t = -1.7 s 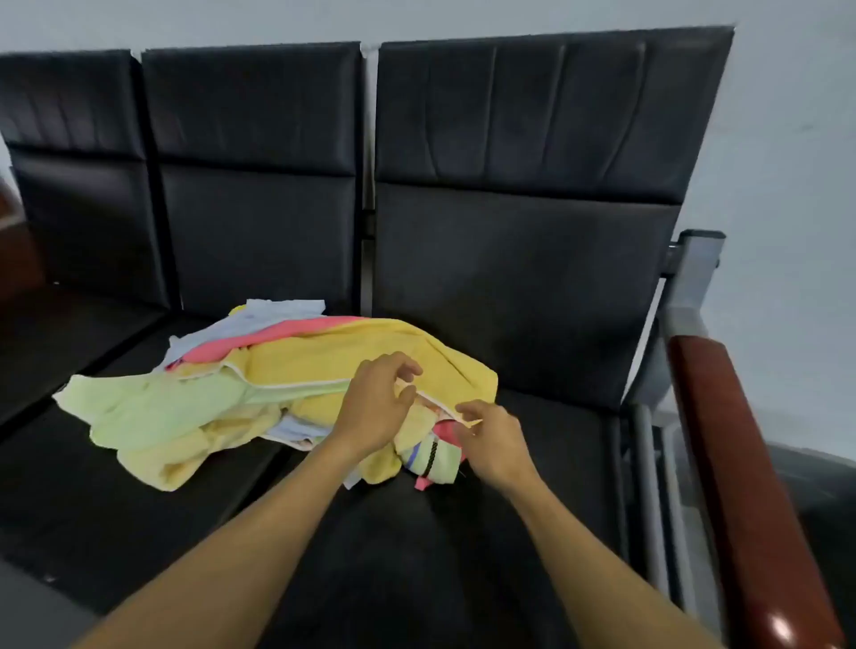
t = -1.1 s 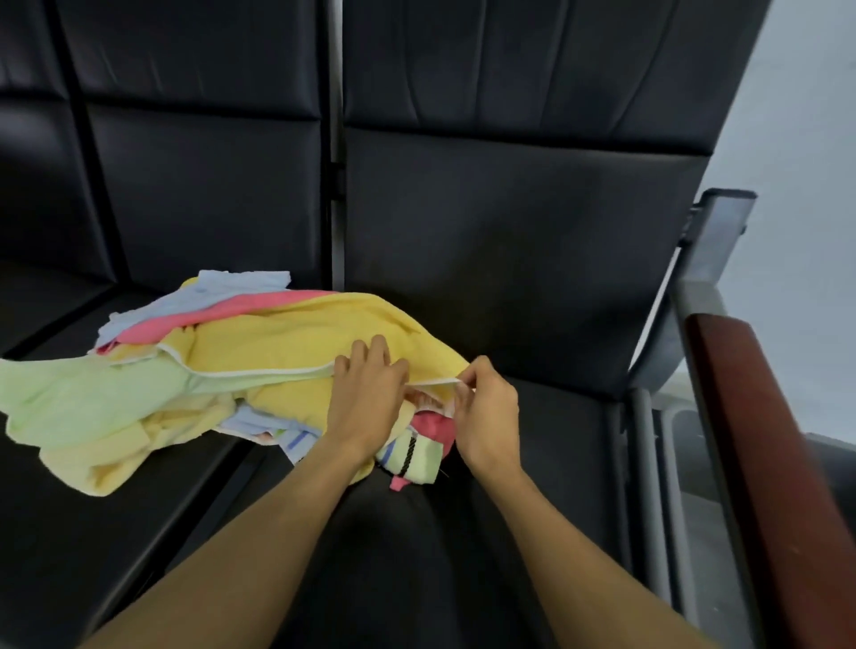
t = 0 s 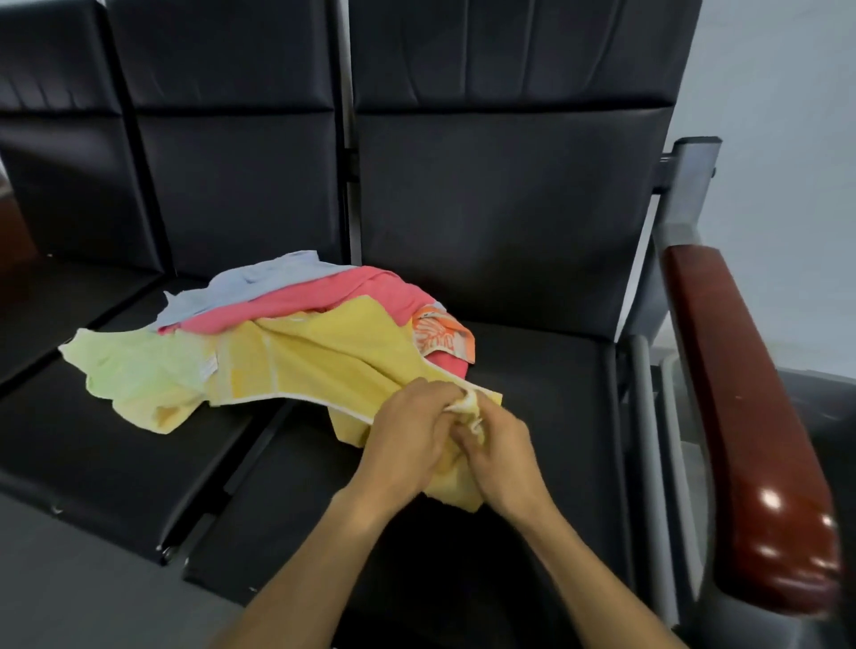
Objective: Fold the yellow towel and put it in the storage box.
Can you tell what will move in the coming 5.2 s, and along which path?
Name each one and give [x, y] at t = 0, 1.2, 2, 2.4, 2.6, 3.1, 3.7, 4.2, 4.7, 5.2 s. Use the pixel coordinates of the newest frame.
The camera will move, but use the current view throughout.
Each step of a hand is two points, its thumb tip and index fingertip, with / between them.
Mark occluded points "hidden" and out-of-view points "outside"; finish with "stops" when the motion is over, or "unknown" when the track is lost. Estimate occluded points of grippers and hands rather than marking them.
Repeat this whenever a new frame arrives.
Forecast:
yellow towel with white stripes: [354, 364] [463, 416] [463, 421] [448, 463] [457, 465] [449, 459] [442, 454] [408, 452] [399, 450] [408, 462]
left hand: [445, 409]/[466, 413] [458, 416]/[453, 413] [416, 377]/[414, 378] [447, 360]/[473, 382] [475, 395]/[464, 389] [446, 377]/[427, 415] [450, 382]/[448, 401] [367, 371]/[367, 397] [329, 365]/[337, 391] [337, 364]/[350, 383]
right hand: [449, 421]/[439, 406] [540, 366]/[529, 382] [472, 401]/[503, 359] [496, 409]/[482, 410] [488, 403]/[486, 380] [465, 402]/[461, 397] [454, 394]/[458, 404] [450, 465]/[470, 473] [452, 442]/[485, 488] [467, 474]/[479, 461]

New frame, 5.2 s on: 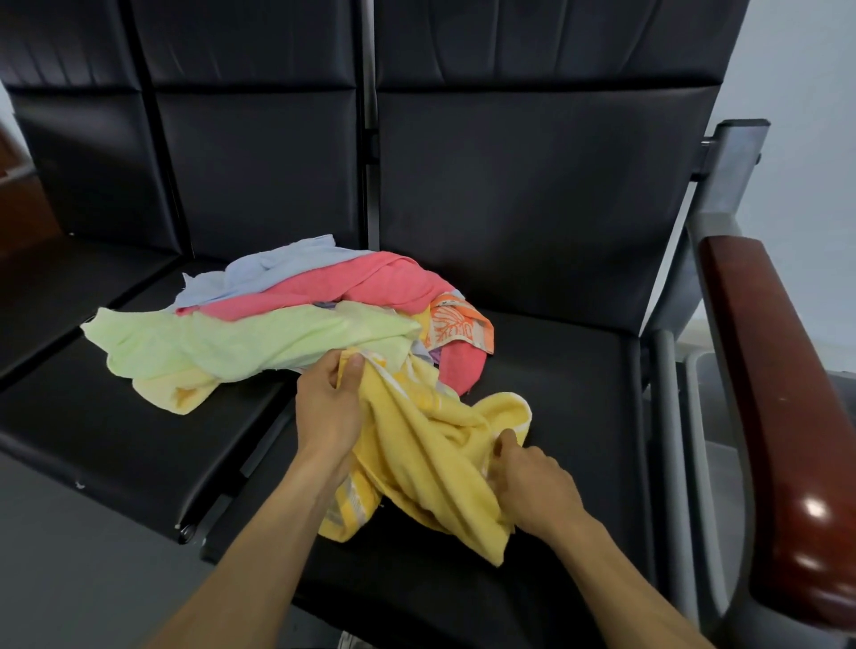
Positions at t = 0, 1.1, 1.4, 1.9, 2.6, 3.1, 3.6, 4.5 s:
yellow towel with white stripes: [425, 452] [405, 440] [388, 444] [393, 441] [431, 391] [435, 499] [464, 531] [451, 545]
left hand: [355, 351]/[369, 371] [267, 361]/[289, 371] [236, 366]/[258, 371] [237, 357]/[261, 374] [101, 187]/[136, 228] [201, 297]/[225, 331] [401, 371]/[401, 389] [456, 398]/[451, 409]
right hand: [485, 467]/[497, 454] [528, 421]/[522, 423] [517, 433]/[520, 435] [534, 390]/[542, 365] [703, 168]/[708, 195] [683, 271]/[686, 279] [535, 381]/[526, 391] [460, 402]/[460, 411]

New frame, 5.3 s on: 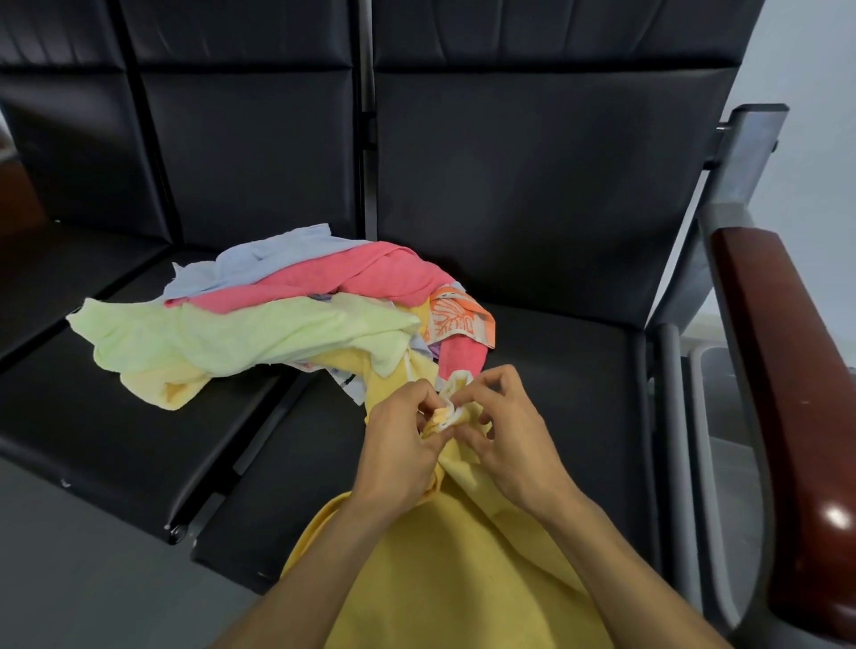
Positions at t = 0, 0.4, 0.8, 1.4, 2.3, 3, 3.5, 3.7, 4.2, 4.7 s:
yellow towel with white stripes: [448, 555] [450, 553] [429, 536] [429, 531] [502, 613] [487, 570] [468, 545] [466, 546] [478, 528] [476, 520]
left hand: [459, 425]/[449, 423] [428, 421]/[423, 425] [380, 392]/[376, 390] [375, 388]/[371, 386] [285, 222]/[283, 232] [427, 382]/[420, 397] [441, 371]/[438, 414] [432, 440]/[416, 418] [420, 484]/[449, 447] [419, 497]/[446, 452]
right hand: [449, 426]/[447, 406] [485, 438]/[486, 441] [514, 417]/[489, 412] [494, 416]/[506, 422] [717, 195]/[715, 243] [581, 393]/[573, 420] [560, 390]/[544, 430] [537, 458]/[547, 433] [540, 510]/[518, 451] [536, 513]/[525, 458]

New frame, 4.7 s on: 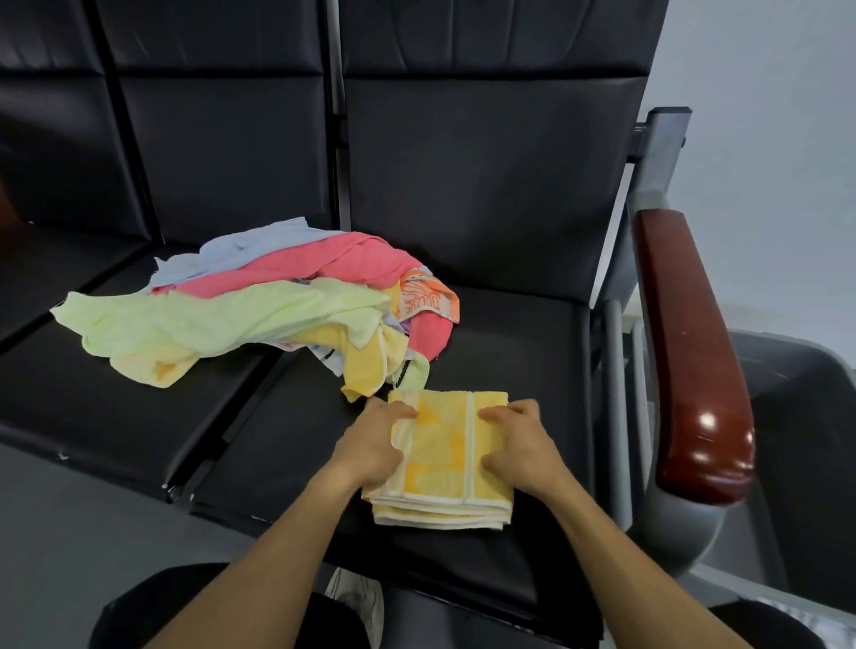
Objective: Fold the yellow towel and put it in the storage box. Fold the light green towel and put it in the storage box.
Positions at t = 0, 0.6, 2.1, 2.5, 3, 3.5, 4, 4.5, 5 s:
yellow towel with white stripes: [441, 458] [448, 465] [606, 293] [780, 410] [712, 478] [676, 517] stops
left hand: [393, 445]/[416, 408] [434, 423]/[425, 390] [609, 264]/[619, 234] [831, 393]/[855, 376] [743, 468]/[756, 435] [767, 447]/[773, 416] [749, 239]/[781, 215] [313, 322]/[318, 293] [314, 348]/[306, 301]
right hand: [493, 452]/[484, 409] [464, 425]/[472, 394] [736, 263]/[715, 233] outside [848, 499]/[845, 465] [838, 475]/[840, 450] outside [363, 308]/[362, 287] [351, 336]/[348, 319]

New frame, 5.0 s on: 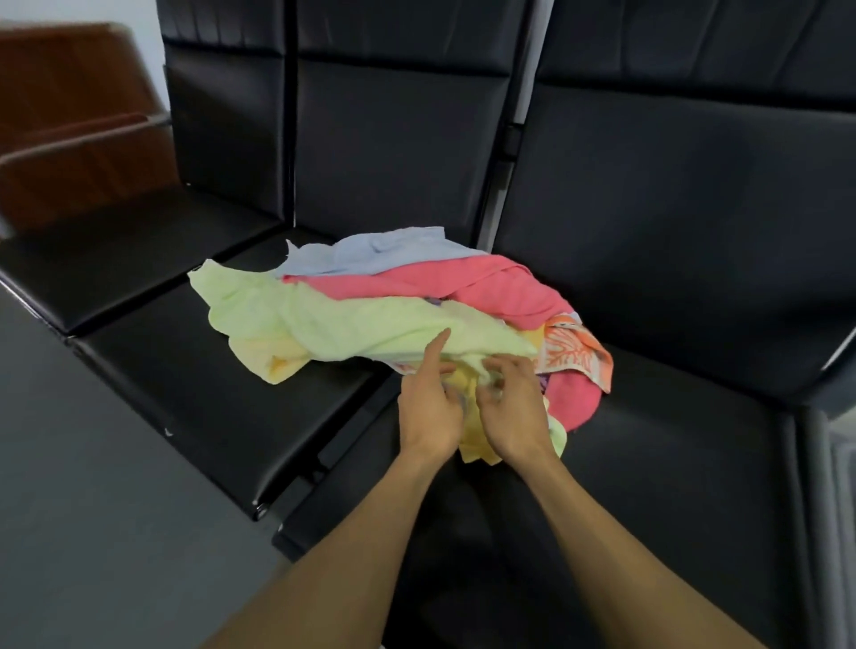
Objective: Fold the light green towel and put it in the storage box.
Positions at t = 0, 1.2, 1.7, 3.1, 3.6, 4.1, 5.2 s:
light green towel: [361, 325] [382, 374] [379, 384] [435, 447] [475, 466] [537, 476] [530, 513]
left hand: [443, 390]/[445, 333] [637, 458]/[632, 474] [622, 456]/[616, 463] [583, 462]/[587, 474] [628, 482]/[602, 472] [556, 446]/[565, 444] [649, 460]/[642, 451]
right hand: [487, 386]/[485, 362] [647, 482]/[648, 472] [643, 468]/[639, 470] [678, 453]/[680, 479] [699, 440]/[684, 467] [692, 449]/[694, 465] [609, 483]/[610, 451]

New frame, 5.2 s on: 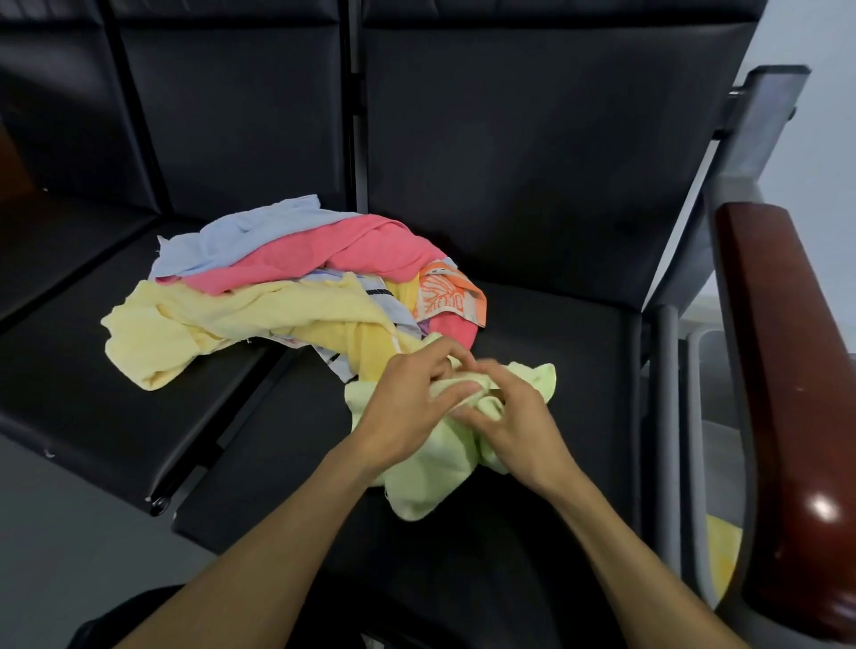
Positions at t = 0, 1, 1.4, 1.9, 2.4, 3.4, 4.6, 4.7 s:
light green towel: [441, 448] [442, 428] [445, 437] [439, 418] [399, 410] [381, 434] [373, 426] [373, 426]
left hand: [479, 378]/[473, 371] [455, 365]/[435, 390] [472, 368]/[453, 403] [439, 349]/[429, 379] [313, 334]/[329, 354] [234, 346]/[246, 342] stops
right hand: [453, 405]/[452, 377] [479, 378]/[475, 381] [483, 369]/[500, 395] [478, 383]/[484, 386] [466, 391]/[492, 418] [460, 446]/[516, 452] [522, 405]/[525, 408] [525, 397]/[522, 384]

